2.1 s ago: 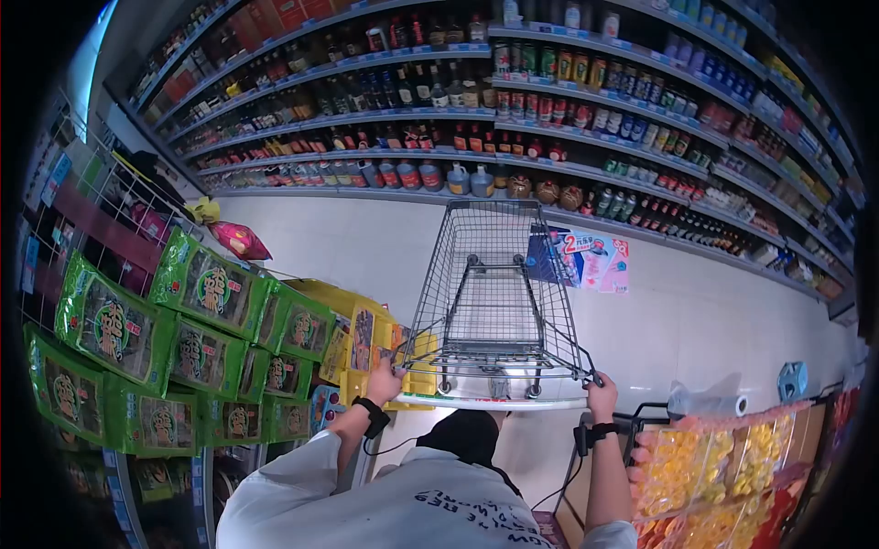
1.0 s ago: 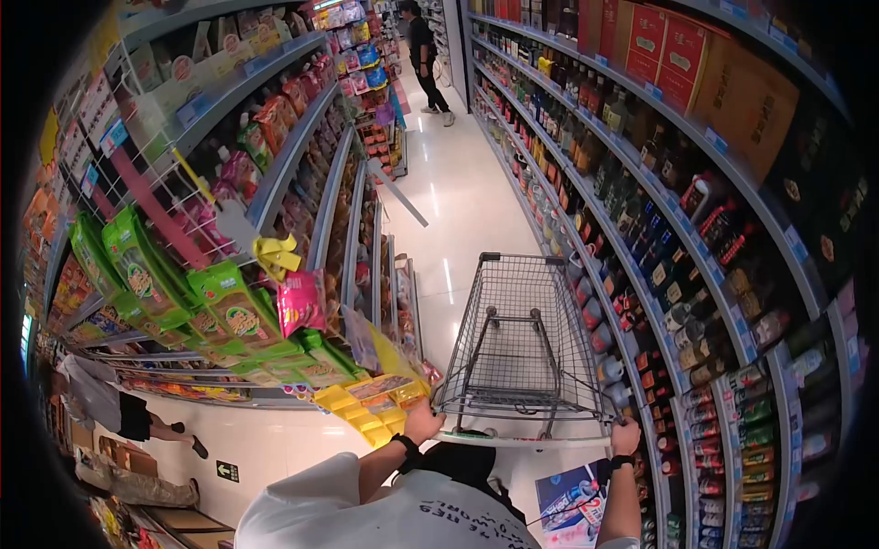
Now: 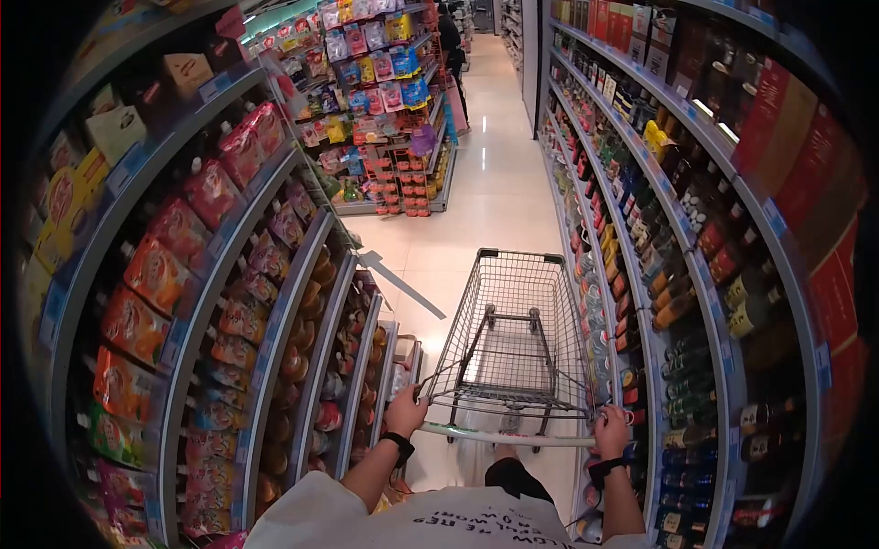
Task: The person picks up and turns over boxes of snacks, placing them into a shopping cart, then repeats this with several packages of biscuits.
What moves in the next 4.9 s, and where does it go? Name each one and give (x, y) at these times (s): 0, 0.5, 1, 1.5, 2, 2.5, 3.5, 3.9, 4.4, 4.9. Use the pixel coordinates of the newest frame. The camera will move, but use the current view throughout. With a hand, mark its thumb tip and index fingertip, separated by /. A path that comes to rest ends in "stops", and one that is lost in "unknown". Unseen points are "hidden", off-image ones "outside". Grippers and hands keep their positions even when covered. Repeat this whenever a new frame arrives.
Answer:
wire shopping cart: (514, 346) (502, 213) (494, 140) (494, 99) (493, 78) (494, 63) (484, 49) (484, 45) stops
left hand: (423, 398)/(416, 387) (442, 251)/(435, 251) (455, 162)/(450, 165) (460, 116)/(455, 119) (468, 86)/(464, 89) (472, 69)/(469, 72) (464, 56)/(462, 58) (465, 51)/(463, 53) (469, 45)/(467, 46) (473, 44)/(470, 46)
right hand: (604, 418)/(603, 413) (584, 253)/(583, 254) (560, 161)/(560, 163) (539, 114)/(540, 116) (531, 88)/(532, 89) (524, 69)/(524, 69) (507, 51)/(506, 52) (504, 45)/(503, 45) (504, 38)/(504, 38) (506, 37)/(506, 38)

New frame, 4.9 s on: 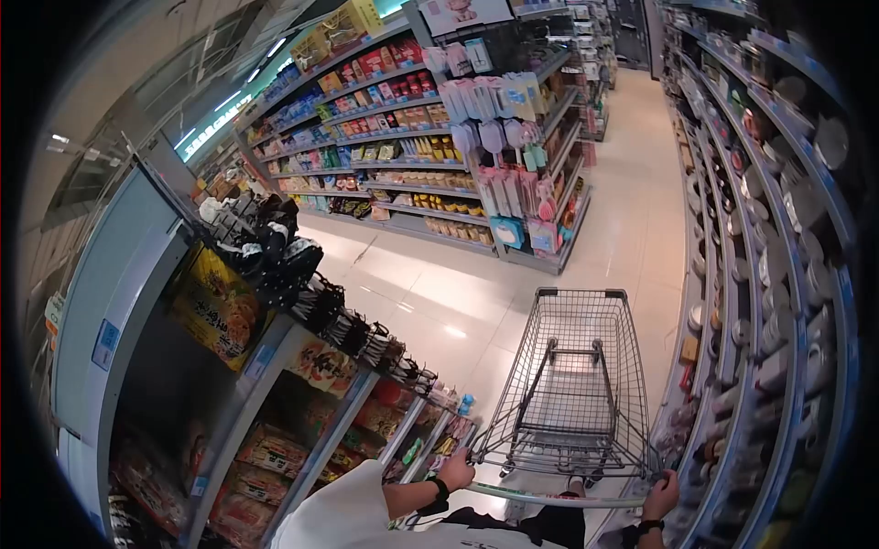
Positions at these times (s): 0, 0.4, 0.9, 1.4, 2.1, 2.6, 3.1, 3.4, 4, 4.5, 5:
wire shopping cart: (574, 395) (564, 336) (510, 298) (471, 275) (439, 258) (415, 244) (389, 238) (380, 239) (354, 266) (346, 260) (350, 275)
left hand: (468, 468)/(467, 450) (503, 421)/(499, 410) (501, 384)/(491, 380) (480, 332)/(472, 334) (448, 297)/(451, 308) (418, 276)/(421, 285) (378, 259)/(380, 265) (376, 251)/(379, 257) (346, 284)/(347, 290) (323, 278)/(309, 285) (370, 244)/(355, 254)
right hand: (665, 483)/(667, 475) (680, 360)/(681, 353) (607, 268)/(616, 265) (552, 222)/(556, 220) (494, 193)/(501, 193) (459, 185)/(466, 183) (426, 184)/(434, 181) (418, 181)/(418, 177) (385, 208)/(378, 206) (383, 224)/(380, 226) (382, 228)/(379, 241)

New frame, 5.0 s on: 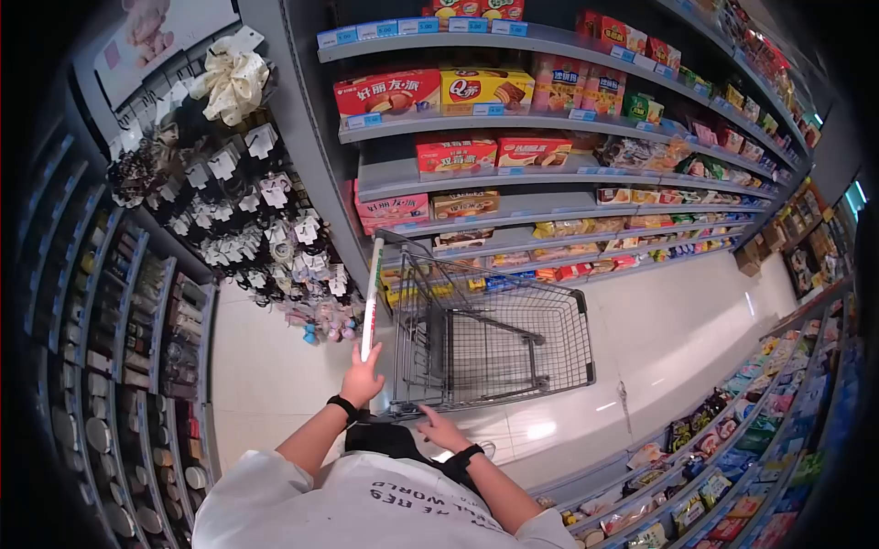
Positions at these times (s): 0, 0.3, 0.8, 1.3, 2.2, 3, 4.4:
wire shopping cart: (474, 340) (480, 346) (480, 344) (482, 328) (499, 321) (479, 307) (479, 307)
left hand: (380, 379)/(379, 344) (376, 394)/(380, 361) (374, 392)/(379, 366) (377, 374)/(376, 374) (399, 307)/(387, 293) (723, 224)/(701, 167) (368, 177)/(352, 127)
right hand: (417, 424)/(420, 407) (507, 431)/(518, 415) (524, 412)/(537, 395) (522, 384)/(527, 383) (597, 296)/(589, 292) (815, 164)/(824, 114) (751, 93)/outside

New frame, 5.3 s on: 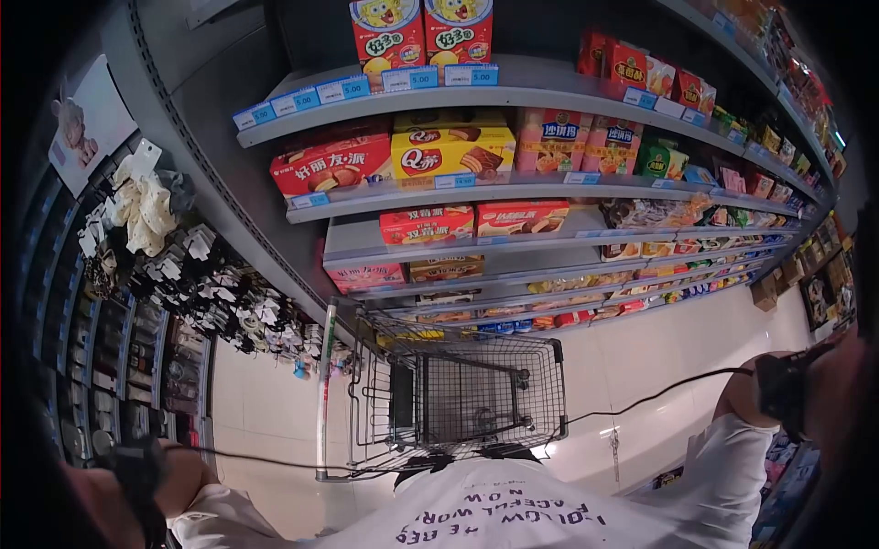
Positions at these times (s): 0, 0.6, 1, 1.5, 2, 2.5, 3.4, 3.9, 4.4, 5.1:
pair of red SpongeBob snack boxes: (459, 30) (459, 30) (459, 30) (457, 26) (460, 26) (477, 8) (453, 406) (494, 403) (542, 378) outside
red SpongeBob snack box: (389, 33) (389, 33) (389, 33) (387, 30) (389, 31) (385, 15) (404, 411) (440, 417) (453, 385) (306, 301)
red SpongeBob snack box: hidden hidden hidden hidden hidden outside hidden hidden hidden (357, 282)
left hand: outside/(303, 530) (226, 461)/(243, 315) (347, 68)/(359, 26) (386, 48)/(365, 28) (383, 55)/(365, 29) (373, 39)/outside (396, 413)/(391, 398) (439, 424)/(419, 406) (444, 393)/(442, 372) (291, 314)/(295, 284)

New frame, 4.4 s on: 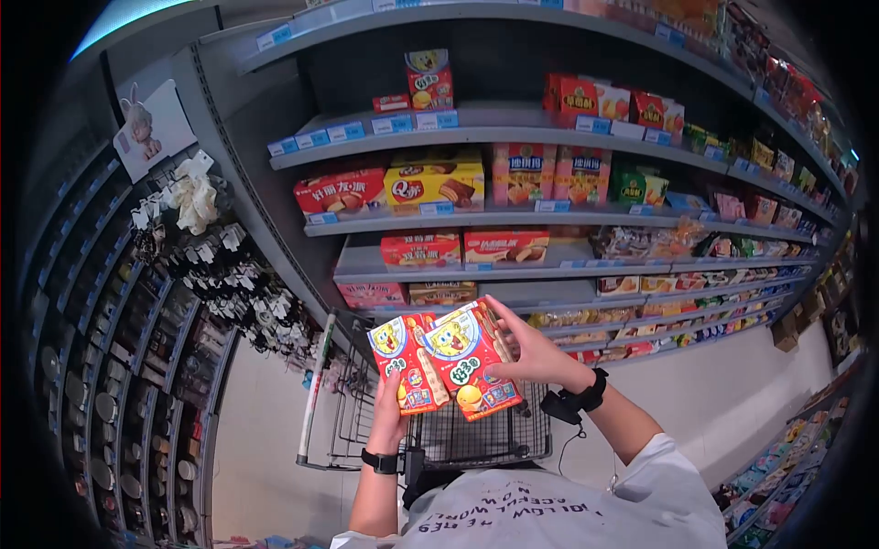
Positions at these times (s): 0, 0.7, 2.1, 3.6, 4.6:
pair of red SpongeBob snack boxes: (471, 360) (432, 56) hidden hidden hidden
red SpongeBob snack box: (404, 365) (294, 268) (443, 330) (529, 393) (506, 397)
red SpongeBob snack box: hidden (330, 260) (406, 327) (457, 407) (454, 405)
left hand: (395, 370)/(400, 357) (282, 274)/(292, 260) (406, 337)/(400, 313) (463, 418)/(454, 388) (443, 411)/(448, 397)
right hand: (488, 367)/(493, 289) (451, 87)/(467, 29) (442, 361)/(448, 338) (520, 402)/(515, 376) (517, 392)/(498, 374)

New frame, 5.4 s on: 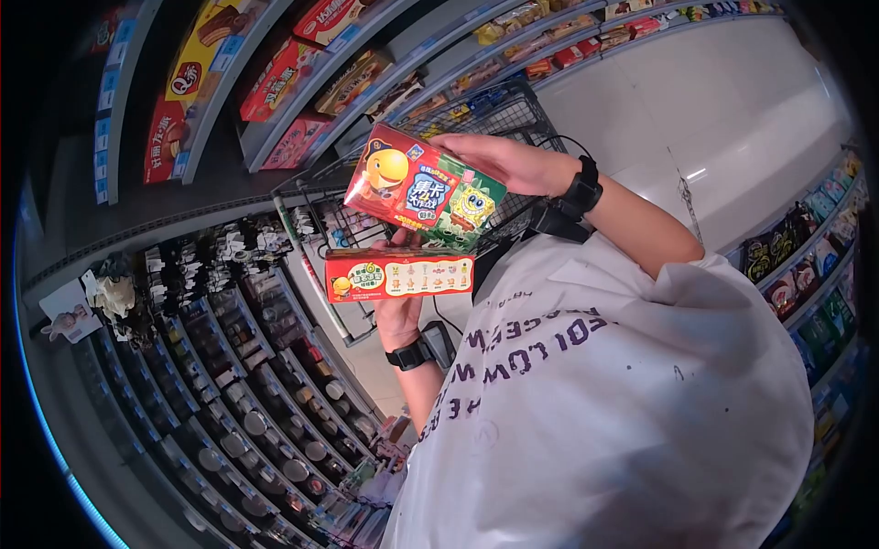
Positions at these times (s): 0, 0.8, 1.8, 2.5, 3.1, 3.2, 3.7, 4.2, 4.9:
red SpongeBob snack box: (426, 189) (436, 238) (429, 227) (419, 205) (430, 209) (429, 212) (424, 215) (417, 229) (419, 219)
red SpongeBob snack box: (400, 276) (400, 285) (393, 260) (357, 270) (380, 263) (380, 266) (379, 270) (381, 284) (388, 274)
left hand: (408, 284)/(383, 241) (402, 297)/(395, 259) (397, 288)/(389, 252) (383, 288)/(347, 273) (357, 285)/(363, 273) (352, 288)/(360, 267) (345, 295)/(362, 259) (356, 295)/(370, 266) (369, 285)/(360, 272)
right hand: (446, 139)/(416, 154) (442, 209)/(436, 219) (441, 199)/(436, 216) (459, 219)/(432, 180) (444, 197)/(438, 189) (442, 200)/(437, 191) (437, 208)/(434, 192) (431, 219)/(427, 203) (432, 217)/(425, 194)

